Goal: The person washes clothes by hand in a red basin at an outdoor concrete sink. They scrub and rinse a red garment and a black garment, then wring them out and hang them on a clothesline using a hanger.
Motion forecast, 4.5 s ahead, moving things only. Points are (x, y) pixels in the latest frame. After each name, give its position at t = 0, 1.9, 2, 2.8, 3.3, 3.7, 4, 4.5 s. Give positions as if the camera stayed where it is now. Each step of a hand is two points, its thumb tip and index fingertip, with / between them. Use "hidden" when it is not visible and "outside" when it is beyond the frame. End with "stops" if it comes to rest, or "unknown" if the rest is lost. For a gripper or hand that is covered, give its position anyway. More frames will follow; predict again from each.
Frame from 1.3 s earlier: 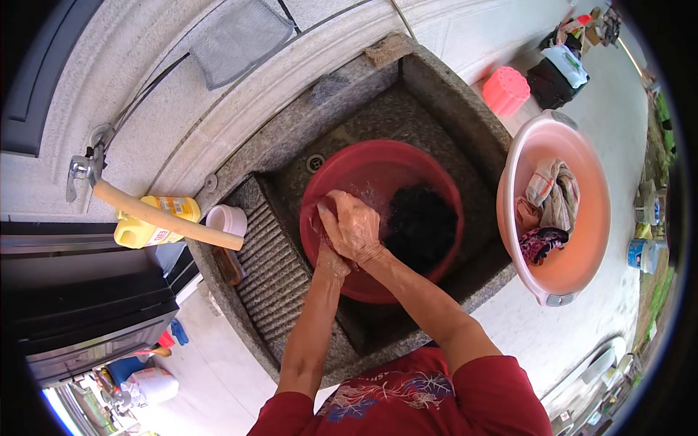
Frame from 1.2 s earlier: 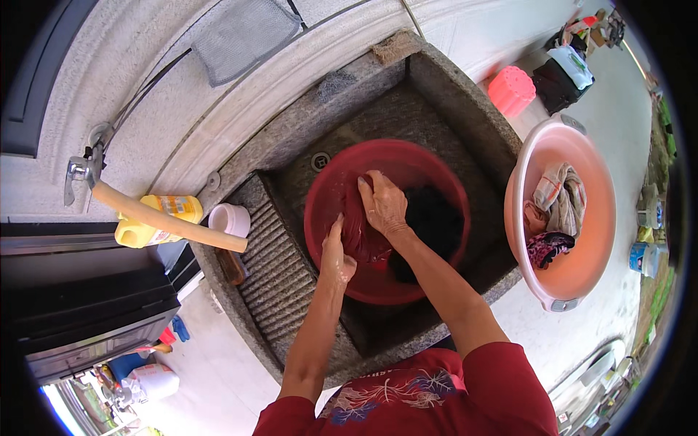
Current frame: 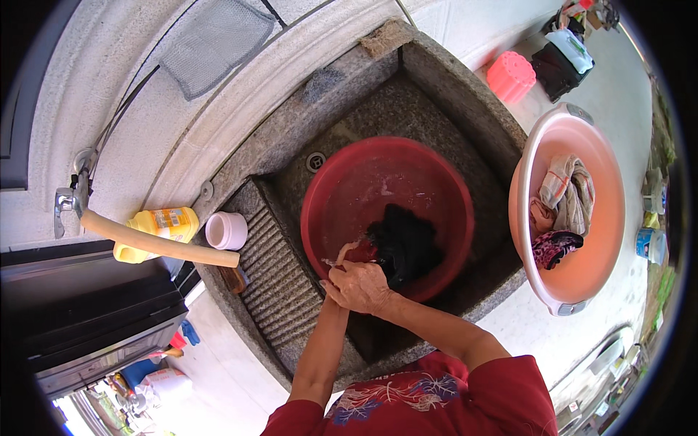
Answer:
dark red garment: (360, 257) (378, 219) (379, 219) (385, 217) (383, 229) (368, 206) (371, 213) (378, 219)
left hand: (345, 243)/(361, 234) (345, 216)/(330, 211) (349, 220)/(330, 213) (332, 206)/(349, 200) (326, 214)/(340, 217) (364, 215)/(343, 207) (338, 204)/(338, 195) (335, 207)/(351, 200)
right hand: (328, 283)/(340, 280) (398, 185)/(409, 173) (396, 183)/(408, 170) (329, 208)/(340, 214) (323, 229)/(336, 236) (381, 194)/(388, 169) (388, 185)/(388, 179) (328, 197)/(344, 204)

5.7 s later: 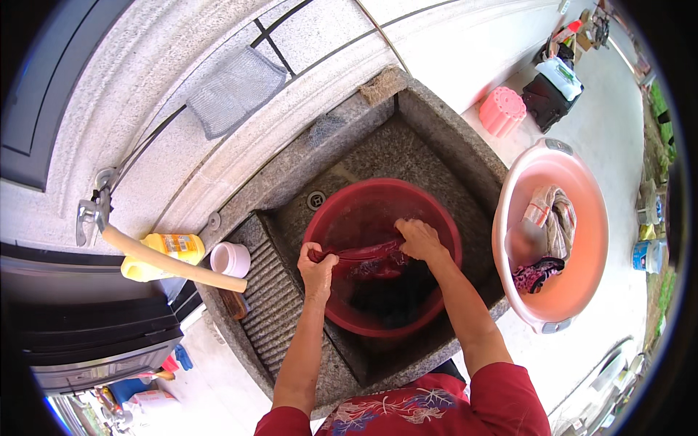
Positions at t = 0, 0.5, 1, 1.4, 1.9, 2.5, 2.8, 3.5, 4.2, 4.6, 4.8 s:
dark red garment: (369, 258) (332, 243) (378, 251) (378, 269) (373, 275) (368, 283) (374, 283) (371, 277) (370, 272) (366, 278) (376, 275)
left hand: (333, 254)/(319, 252) (221, 243)/(174, 245) (360, 302)/(357, 297) (363, 285)/(357, 269) (338, 245)/(337, 245) (331, 250)/(347, 244) (329, 264)/(341, 258) (315, 260)/(331, 251) (311, 254)/(327, 252) (320, 248)/(338, 240) (352, 244)/(363, 239)
right hand: (402, 243)/(400, 228) (435, 172)/(439, 134) (406, 271)/(403, 258) (400, 237)/(407, 223) (382, 228)/(390, 207) (326, 235)/(336, 244) (320, 261)/(332, 268) (314, 275)/(323, 274) (391, 209)/(395, 211) (314, 278)/(321, 278) (365, 230)/(374, 233)

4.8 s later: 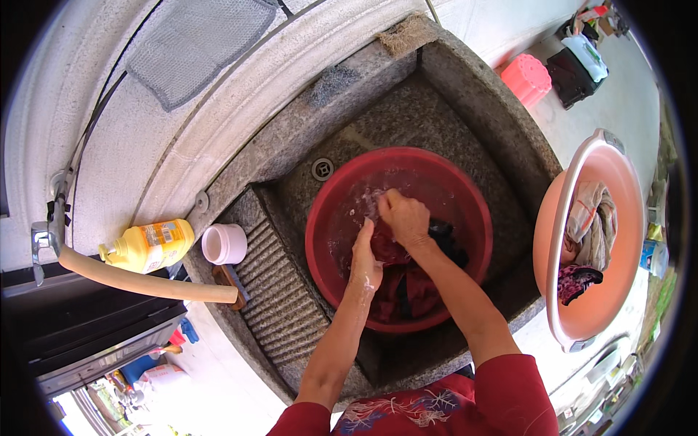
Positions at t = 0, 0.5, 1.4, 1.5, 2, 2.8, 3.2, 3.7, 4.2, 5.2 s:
dark red garment: (395, 262) (396, 270) (395, 255) (406, 255) (383, 252) (388, 256) (399, 254) (390, 246) (392, 250) (408, 254)
left hand: (367, 226)/(381, 218) (359, 251)/(350, 242) (337, 227)/(355, 220) (348, 232)/(365, 222) (336, 239)/(362, 227) (326, 237)/(348, 226) (332, 239)/(349, 234) (355, 231)/(351, 232) (341, 252)/(343, 246) (342, 253)/(357, 244)
right hand: (383, 207)/(393, 211) (378, 240)/(377, 229) (343, 289)/(340, 272) (345, 238)/(356, 237) (376, 195)/(388, 199) (335, 293)/(329, 275) (338, 256)/(342, 246) (393, 213)/(396, 199) (408, 203)/(415, 193) (337, 246)/(348, 253)

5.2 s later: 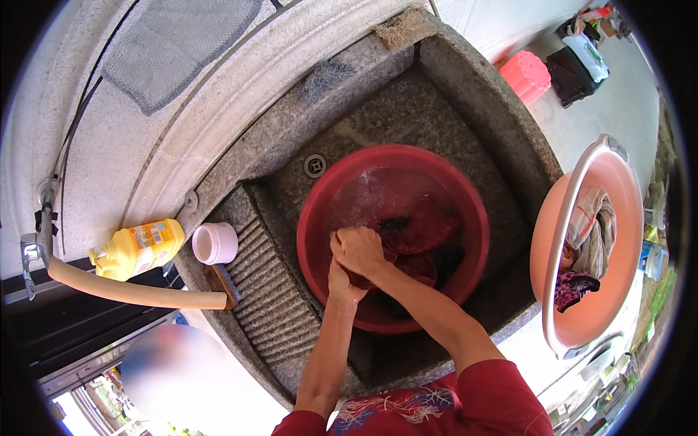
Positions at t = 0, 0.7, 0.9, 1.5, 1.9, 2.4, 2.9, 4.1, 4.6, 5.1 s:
dark red garment: (401, 253) (379, 249) (378, 243) (391, 249) (382, 243) (394, 253) (400, 258) (390, 232) (391, 270) (376, 298)
left hand: (333, 251)/(350, 241) (326, 237)/(343, 231) (327, 231)/(340, 227) (325, 248)/(337, 241) (318, 245)/(327, 233) (329, 251)/(344, 241) (392, 231)/(387, 210) (365, 233)/(356, 218) (351, 270)/(337, 261) (310, 295)/(299, 294)
right hand: (328, 245)/(339, 251) (379, 191)/(389, 195) (377, 193)/(384, 178) (320, 251)/(334, 256) (397, 174)/(404, 175) (317, 251)/(324, 243) (418, 213)/(416, 202) (410, 214)/(405, 205) (422, 284)/(427, 268) (448, 280)/(444, 264)

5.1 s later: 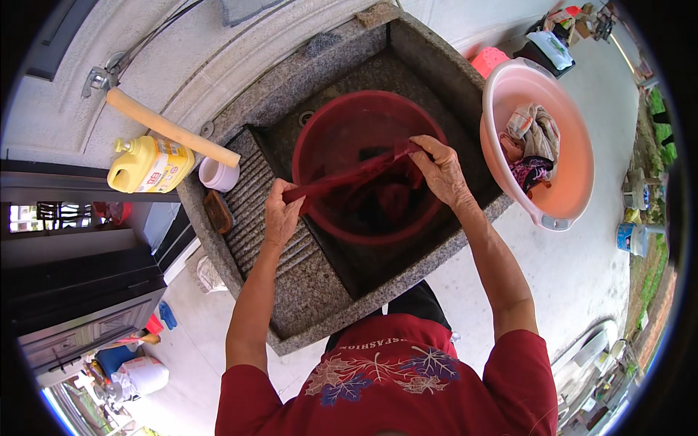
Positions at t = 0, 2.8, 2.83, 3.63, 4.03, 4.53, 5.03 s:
dark red garment: (358, 181) (351, 150) (352, 145) (357, 145) (344, 183) (346, 173) (360, 179)
left hand: (303, 193)/(293, 192) (335, 193)/(310, 172) (334, 192)/(306, 169) (353, 156)/(351, 142) (335, 197)/(323, 170) (319, 169)/(363, 159) (335, 164)/(344, 158)
right hand: (412, 152)/(408, 142) (358, 146)/(352, 133) (349, 136)/(341, 122) (374, 162)/(362, 101) (362, 187)/(335, 162) (360, 245)/(348, 240) (397, 190)/(401, 177)

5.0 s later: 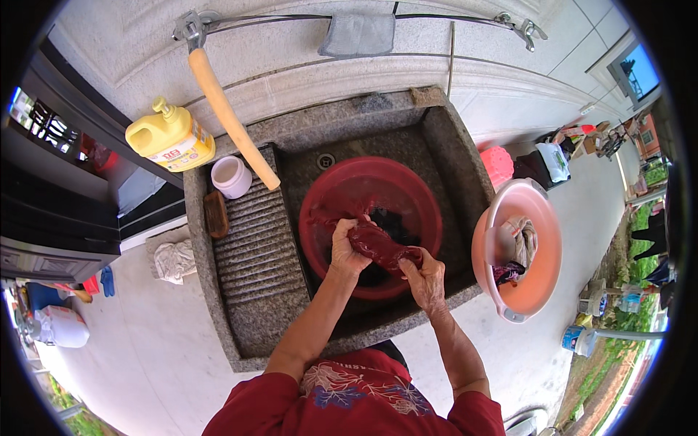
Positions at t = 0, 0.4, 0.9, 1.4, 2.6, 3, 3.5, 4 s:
dark red garment: (371, 240) (366, 231) (368, 240) (366, 229) (373, 218) (390, 246) (386, 243) (380, 250)
left hand: (352, 219)/(361, 216) (367, 217)/(376, 213) (360, 214)/(359, 222) (375, 220)/(375, 226) (372, 198)/(372, 213) (396, 228)/(401, 241) (413, 244)/(399, 228) (405, 252)/(391, 230)
right hand: (401, 260)/(405, 250) (402, 256)/(380, 260) (389, 267)/(393, 239) (377, 268)/(381, 254) (424, 223)/(375, 226) (420, 209)/(413, 175) (387, 207)/(388, 204) (377, 226)/(377, 214)

